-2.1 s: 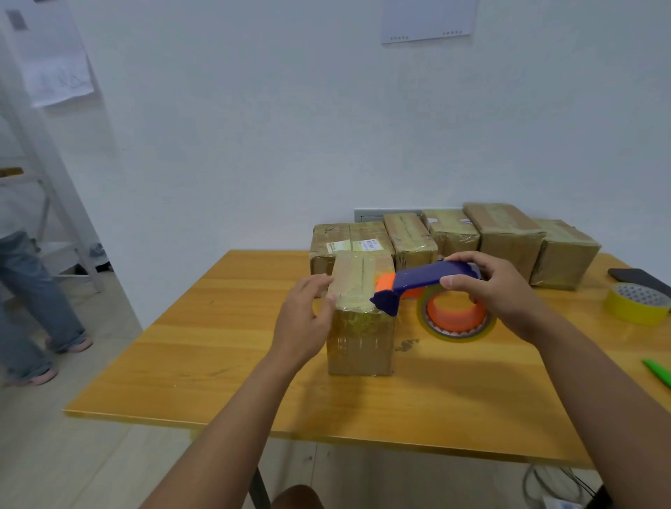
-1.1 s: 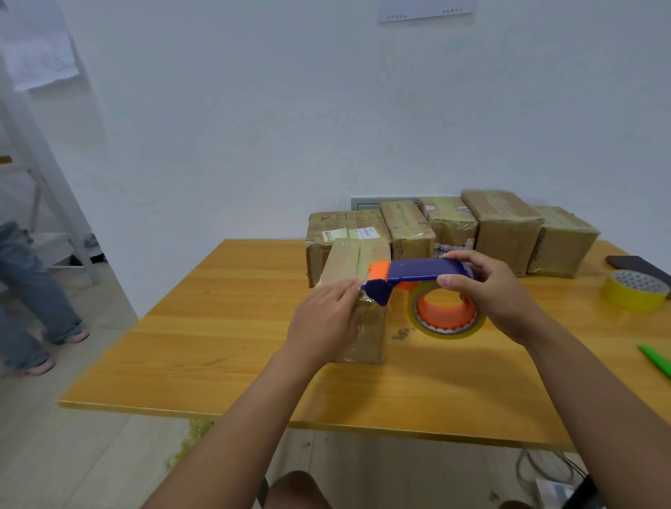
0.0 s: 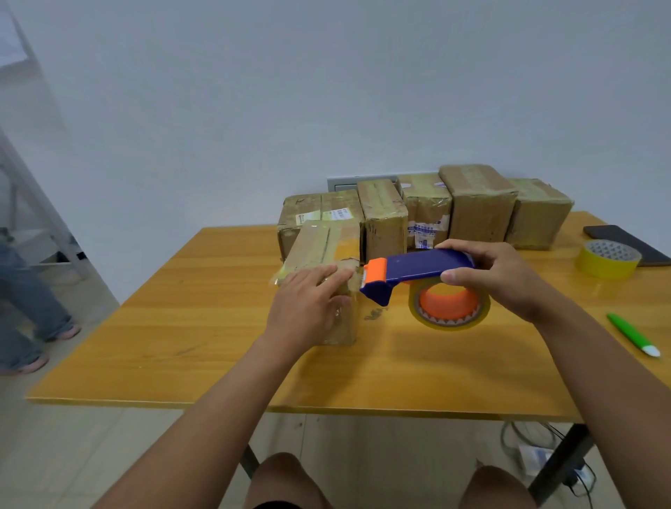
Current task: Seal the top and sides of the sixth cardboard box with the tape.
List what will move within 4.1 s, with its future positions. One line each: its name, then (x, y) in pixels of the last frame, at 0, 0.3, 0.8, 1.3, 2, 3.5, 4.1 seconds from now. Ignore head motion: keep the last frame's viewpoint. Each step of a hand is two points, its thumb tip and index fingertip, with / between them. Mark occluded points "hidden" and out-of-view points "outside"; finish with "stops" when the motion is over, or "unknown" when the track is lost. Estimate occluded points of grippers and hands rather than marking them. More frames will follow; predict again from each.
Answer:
blue and orange tape dispenser: (430, 283) (425, 275) (423, 272) (420, 274) (431, 288) (429, 269) (402, 251)
left hand: (345, 299)/(346, 271) (344, 302)/(347, 275) (345, 299)/(347, 273) (348, 296)/(350, 268) (346, 297)/(347, 271) (358, 282)/(350, 279) (365, 300)/(345, 259)
right hand: (442, 275)/(433, 244) (410, 254)/(408, 240) (411, 248)/(409, 245) (402, 245)/(401, 247) (448, 284)/(438, 249) (431, 260)/(446, 233) (408, 240)/(427, 215)

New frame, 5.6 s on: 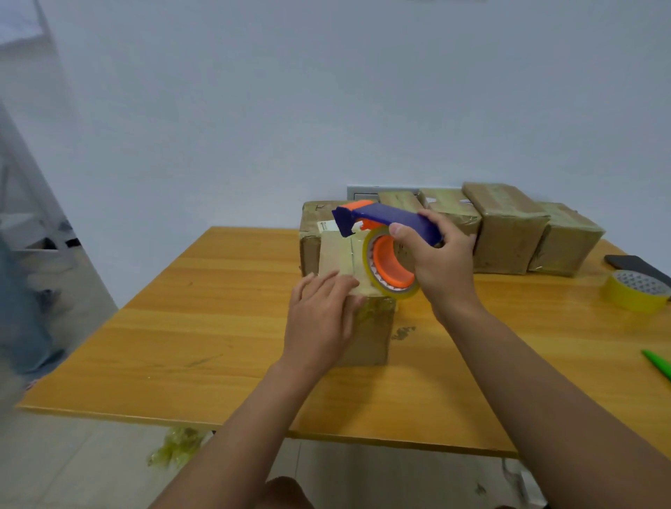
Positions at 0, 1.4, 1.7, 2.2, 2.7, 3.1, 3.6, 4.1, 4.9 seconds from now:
blue and orange tape dispenser: (388, 244) (374, 249) (373, 250) (372, 249) (371, 250) (371, 248) (425, 231) (454, 230) (436, 230)
cardboard box with orange tape patch: (356, 300) (356, 301) (355, 302) (353, 302) (353, 302) (354, 301) (360, 295) (365, 306) (341, 303)
left hand: (359, 294)/(355, 284) (329, 305)/(317, 284) (322, 301)/(321, 284) (320, 300)/(323, 285) (328, 300)/(324, 287) (332, 294)/(334, 286) (402, 302)/(372, 278) (339, 309)/(339, 297) (396, 326)/(374, 284)
right hand: (394, 224)/(415, 211) (382, 226)/(401, 209) (383, 226)/(402, 209) (383, 225)/(400, 212) (381, 227)/(399, 213) (379, 225)/(396, 212) (444, 208)/(446, 209) (475, 210)/(488, 208) (456, 205)/(467, 198)

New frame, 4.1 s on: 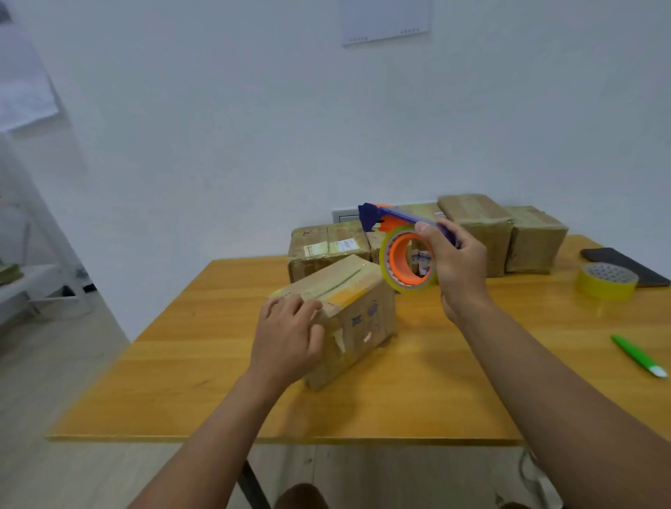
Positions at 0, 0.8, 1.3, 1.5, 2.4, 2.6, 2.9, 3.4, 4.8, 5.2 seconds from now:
blue and orange tape dispenser: (404, 244) (388, 246) (375, 256) (363, 260) (354, 274) (361, 275) (376, 280) (383, 291) (383, 304) (410, 302)
cardboard box with orange tape patch: (338, 318) (316, 317) (326, 314) stops
left hand: (314, 323)/(316, 312) (364, 333)/(346, 297) (310, 323)/(311, 303) (311, 321)/(314, 302) (302, 277)/(308, 278) (287, 281)/(295, 285) (278, 287)/(281, 300) (285, 301)/(279, 301) (316, 330)/(315, 305) (325, 325)/(318, 312)
right hand: (419, 225)/(429, 222) (399, 223)/(411, 216) (387, 236)/(402, 223) (374, 243)/(387, 229) (367, 259)/(368, 235) (370, 263)/(368, 235) (382, 269)/(377, 241) (384, 281)/(380, 254) (390, 295)/(385, 267) (413, 291)/(408, 263)

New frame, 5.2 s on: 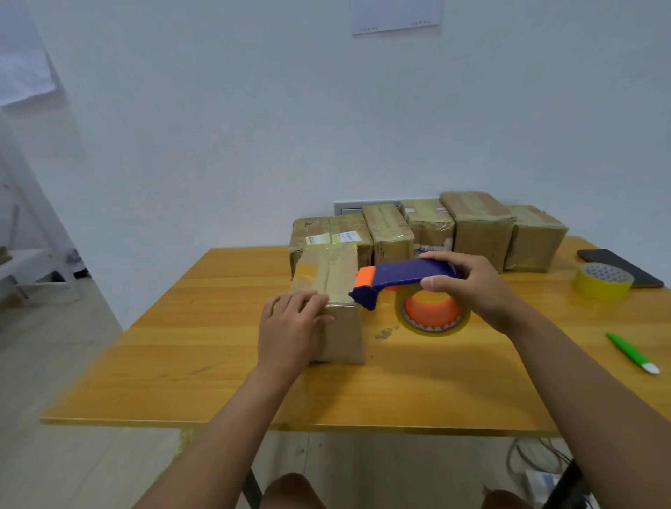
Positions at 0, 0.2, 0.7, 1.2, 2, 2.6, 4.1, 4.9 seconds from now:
blue and orange tape dispenser: (417, 293) (424, 298) (429, 303) (438, 296) (429, 294) (411, 269) (392, 253) (389, 246)
left hand: (330, 313)/(323, 301) (334, 314)/(331, 288) (345, 319)/(347, 292) (348, 319)/(351, 295) (361, 298)/(346, 301) (369, 306)/(348, 304) (364, 306)/(346, 298) (356, 301)/(351, 294)
right hand: (421, 282)/(415, 255) (430, 287)/(423, 260) (442, 298)/(436, 267) (424, 283)/(417, 265) (421, 278)/(435, 261) (410, 252)/(428, 233) (397, 233)/(413, 216) (394, 228)/(411, 211)

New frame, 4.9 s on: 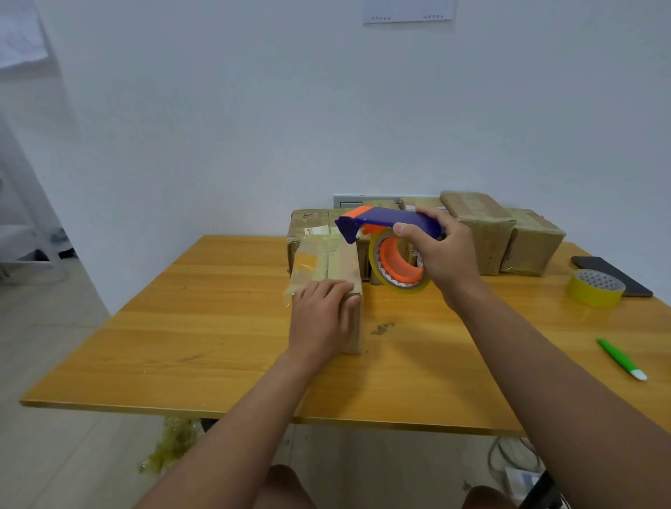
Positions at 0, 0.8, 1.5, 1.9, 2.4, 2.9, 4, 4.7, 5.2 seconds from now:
blue and orange tape dispenser: (393, 241) (374, 241) (342, 249) (342, 251) (342, 251) (344, 249) (414, 236) (408, 248) (403, 249)
left hand: (355, 295)/(350, 288) (343, 299)/(343, 278) (300, 295)/(301, 289) (303, 309)/(286, 284) (294, 301)/(296, 292) (307, 292)/(305, 284) (365, 293)/(357, 289) (355, 291)/(355, 283) (360, 309)/(358, 277)
right hand: (400, 223)/(417, 207) (379, 222)/(397, 204) (348, 231)/(363, 214) (348, 230)/(361, 213) (348, 232)/(363, 215) (350, 233)/(365, 216) (428, 226)/(445, 214) (418, 235)/(435, 220) (414, 233)/(431, 219)

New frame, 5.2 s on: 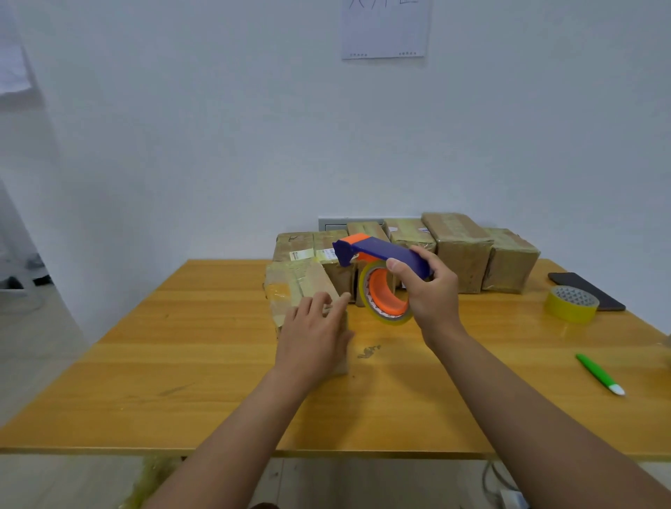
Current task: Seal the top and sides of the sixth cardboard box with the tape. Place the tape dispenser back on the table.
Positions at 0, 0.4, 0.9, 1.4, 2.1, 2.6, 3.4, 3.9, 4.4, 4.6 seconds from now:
blue and orange tape dispenser: (385, 274) (378, 278) (320, 286) (321, 277) (327, 258) (340, 264) (402, 317) (379, 324) (376, 322) (373, 326)
cardboard box with orange tape patch: (305, 313) (267, 318) (218, 315) (230, 283) (249, 255) stops
left hand: (345, 334)/(342, 301) (298, 354)/(303, 312) (255, 344)/(230, 307) (263, 309)/(241, 275) (280, 268)/(257, 246) (283, 264)/(273, 251) (282, 278)/(282, 294) (340, 266)/(334, 274) (374, 321)/(367, 293) (367, 338)/(363, 311)
right hand: (394, 259)/(410, 244) (386, 264)/(403, 250) (324, 275)/(337, 261) (328, 268)/(341, 255) (333, 250)/(347, 238) (349, 254)/(360, 240) (414, 316)/(409, 286) (382, 323)/(390, 297) (372, 322)/(382, 319) (383, 313)/(378, 312)

